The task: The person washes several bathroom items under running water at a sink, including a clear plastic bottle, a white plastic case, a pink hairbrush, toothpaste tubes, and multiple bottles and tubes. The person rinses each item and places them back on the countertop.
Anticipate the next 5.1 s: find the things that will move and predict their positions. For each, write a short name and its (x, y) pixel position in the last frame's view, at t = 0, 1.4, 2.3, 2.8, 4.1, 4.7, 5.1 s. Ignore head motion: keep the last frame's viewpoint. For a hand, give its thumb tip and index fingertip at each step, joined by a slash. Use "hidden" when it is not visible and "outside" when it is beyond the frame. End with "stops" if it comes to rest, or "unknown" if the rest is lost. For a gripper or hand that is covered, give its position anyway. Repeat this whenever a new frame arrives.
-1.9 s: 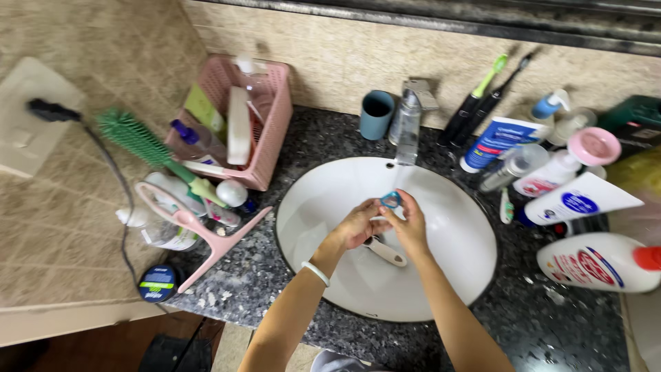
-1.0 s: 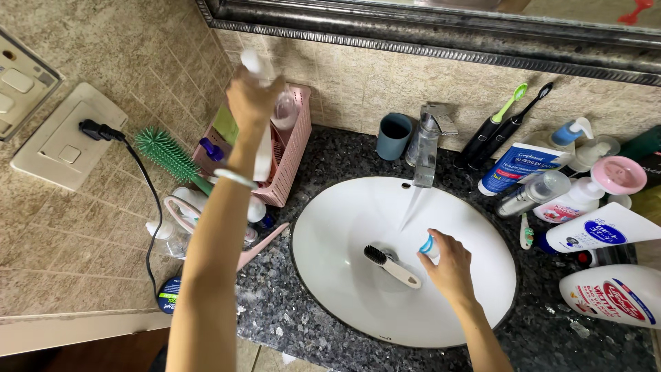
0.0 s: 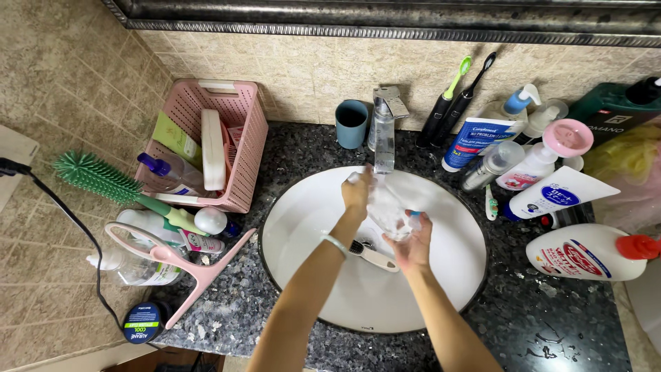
clear plastic bottle: (386, 208) (369, 200) (377, 196) (387, 197) (382, 238) (407, 248) (442, 227)
small blue-rimmed cap: (414, 218) (403, 188) (409, 192) (409, 219) (428, 189) (432, 211) (468, 188)
left hand: (371, 169)/(373, 178) (345, 179)/(348, 184) (357, 171)/(359, 176) (377, 183)/(363, 182) (391, 223)/(389, 191) (422, 234)/(422, 200) (460, 223)/(453, 185)
right hand: (423, 215)/(413, 214) (402, 187)/(392, 193) (402, 192)/(396, 196) (398, 221)/(415, 211) (424, 200)/(424, 171) (442, 211)/(426, 186) (473, 216)/(489, 174)

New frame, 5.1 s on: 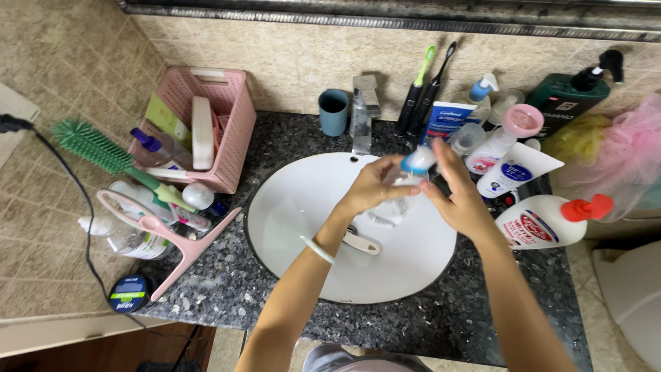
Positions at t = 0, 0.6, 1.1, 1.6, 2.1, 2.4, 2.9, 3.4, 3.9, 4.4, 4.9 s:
clear plastic bottle: (398, 194) (404, 134) (396, 131) stops
small blue-rimmed cap: (419, 160) (416, 102) stops
white plastic toothbrush case: (202, 132) (202, 132) (202, 132) (194, 126) (274, 184) (331, 202) (358, 205) (366, 189) (357, 199) (360, 209) (362, 207)
left hand: (416, 194)/(412, 163) (417, 131)/(403, 99) (327, 157)/(324, 143) (204, 132)/(190, 129) (248, 192)/(254, 173) (312, 200)/(318, 192) (344, 184)/(347, 177) (365, 170)/(332, 174) (352, 173)/(366, 174) (335, 184)/(352, 175) (332, 191)/(355, 183)
right hand: (424, 184)/(436, 147) (463, 220)/(475, 205) (379, 238)/(386, 224) (373, 231)/(373, 224) (387, 111)/(366, 129) (377, 88)/(369, 107) (376, 203)/(382, 196) (378, 202)/(388, 200) (358, 204)/(361, 186) (350, 196)/(350, 179) (358, 174)/(357, 169)

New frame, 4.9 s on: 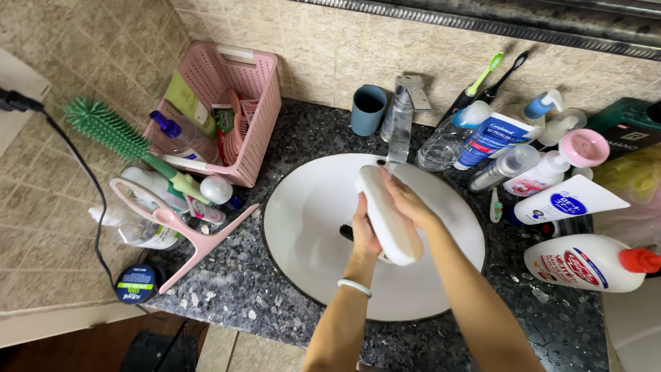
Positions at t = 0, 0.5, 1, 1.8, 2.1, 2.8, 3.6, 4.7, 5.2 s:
white plastic toothbrush case: (388, 215) (369, 208) (375, 199) (382, 203) (387, 206) (385, 218) (366, 221) (390, 230) (375, 200)
left hand: (359, 195)/(384, 189) (340, 195)/(357, 190) (344, 187)/(364, 184) (349, 188)/(393, 211) (362, 187)/(377, 189) (352, 193)/(370, 197) (336, 194)/(363, 201) (352, 193)/(347, 193) (336, 168)/(331, 172)
right hand: (389, 180)/(386, 172) (392, 223)/(386, 203) (388, 230)/(391, 194) (406, 224)/(398, 193) (399, 217)/(394, 205) (414, 218)/(390, 216) (395, 201)/(402, 184) (442, 225)/(432, 224) (412, 185)/(413, 188)

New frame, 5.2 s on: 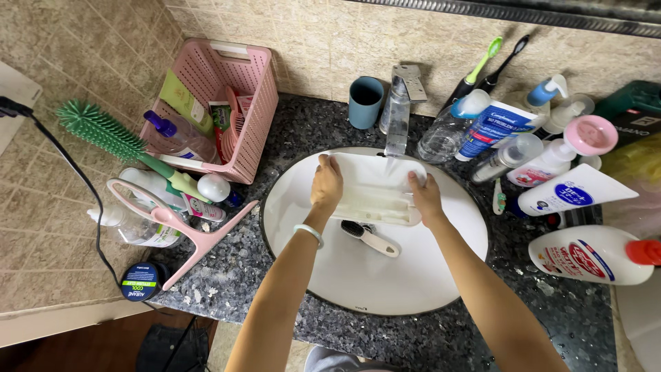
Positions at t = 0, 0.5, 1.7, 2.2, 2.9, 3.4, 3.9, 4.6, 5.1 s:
white plastic toothbrush case: (374, 190) (374, 214) (382, 204) (381, 198) (361, 182) (422, 209) (445, 230) (410, 193) (380, 215)
left hand: (334, 158)/(329, 162) (342, 171)/(338, 177) (354, 156)/(350, 158) (354, 158)/(349, 154) (369, 170)/(375, 169) (433, 203)/(454, 210) (471, 246)/(499, 262) (383, 159)/(380, 144) (334, 176)/(327, 176)
right hand: (412, 174)/(414, 177) (404, 197)/(425, 181) (381, 193)/(401, 172) (408, 194)/(405, 173) (408, 124)/(408, 121) (456, 184)/(408, 176) (473, 194)/(433, 176) (489, 195)/(422, 182) (440, 205)/(422, 204)

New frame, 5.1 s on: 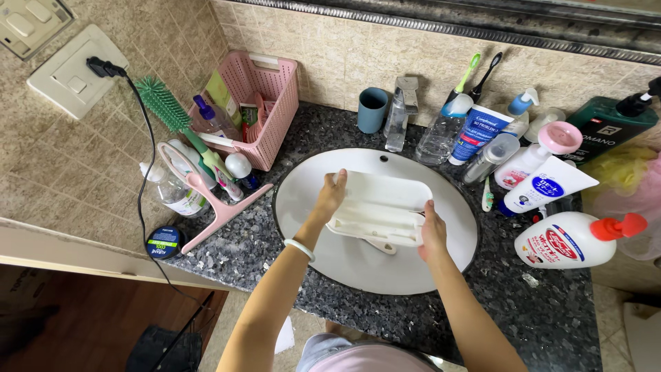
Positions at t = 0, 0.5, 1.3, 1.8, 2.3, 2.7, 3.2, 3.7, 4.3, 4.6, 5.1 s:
white plastic toothbrush case: (379, 209) (389, 204) (390, 198) (389, 203) (396, 193) (391, 188) (392, 188) (394, 186) (396, 185) (391, 187) (394, 192)
left hand: (341, 170)/(335, 174) (344, 177)/(340, 167) (358, 179)/(357, 164) (333, 160)/(358, 187) (334, 159)/(359, 178) (352, 169)/(346, 173) (360, 168)/(354, 174) (360, 175)/(351, 171) (360, 190)/(364, 169) (377, 180)/(376, 166) (375, 186)/(375, 168)
right hand: (431, 201)/(417, 204) (443, 203)/(426, 206) (441, 199)/(429, 197) (472, 188)/(428, 186) (462, 180)/(434, 180) (454, 183)/(430, 181) (452, 181)/(435, 179) (452, 183)/(436, 184) (453, 185)/(434, 187) (444, 184)/(428, 186) (446, 188)/(431, 192)

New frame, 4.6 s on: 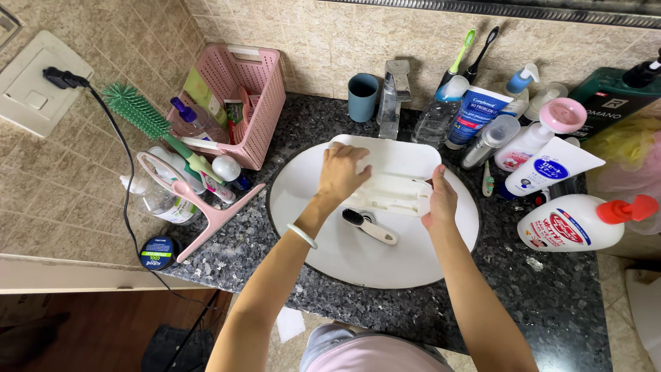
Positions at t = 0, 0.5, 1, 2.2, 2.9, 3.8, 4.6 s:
white plastic toothbrush case: (386, 176) (391, 179) (381, 191) (524, 265) (545, 288) hidden (523, 261)
pink vented hairbrush: (245, 117) (245, 117) (245, 117) (245, 117) hidden (269, 126) (367, 165)
left hand: (371, 170)/(370, 156) (369, 178)/(368, 158) (303, 162)/(346, 180) (501, 277)/(456, 219) (505, 296)/(490, 236) (277, 192)/(280, 185) (336, 143)/(347, 140)
right hand: (441, 168)/(425, 170) (444, 172)/(428, 176) (456, 183)/(431, 178) (480, 303)/(528, 271) (495, 316)/(542, 289) (267, 120)/(271, 96) (392, 172)/(389, 141)

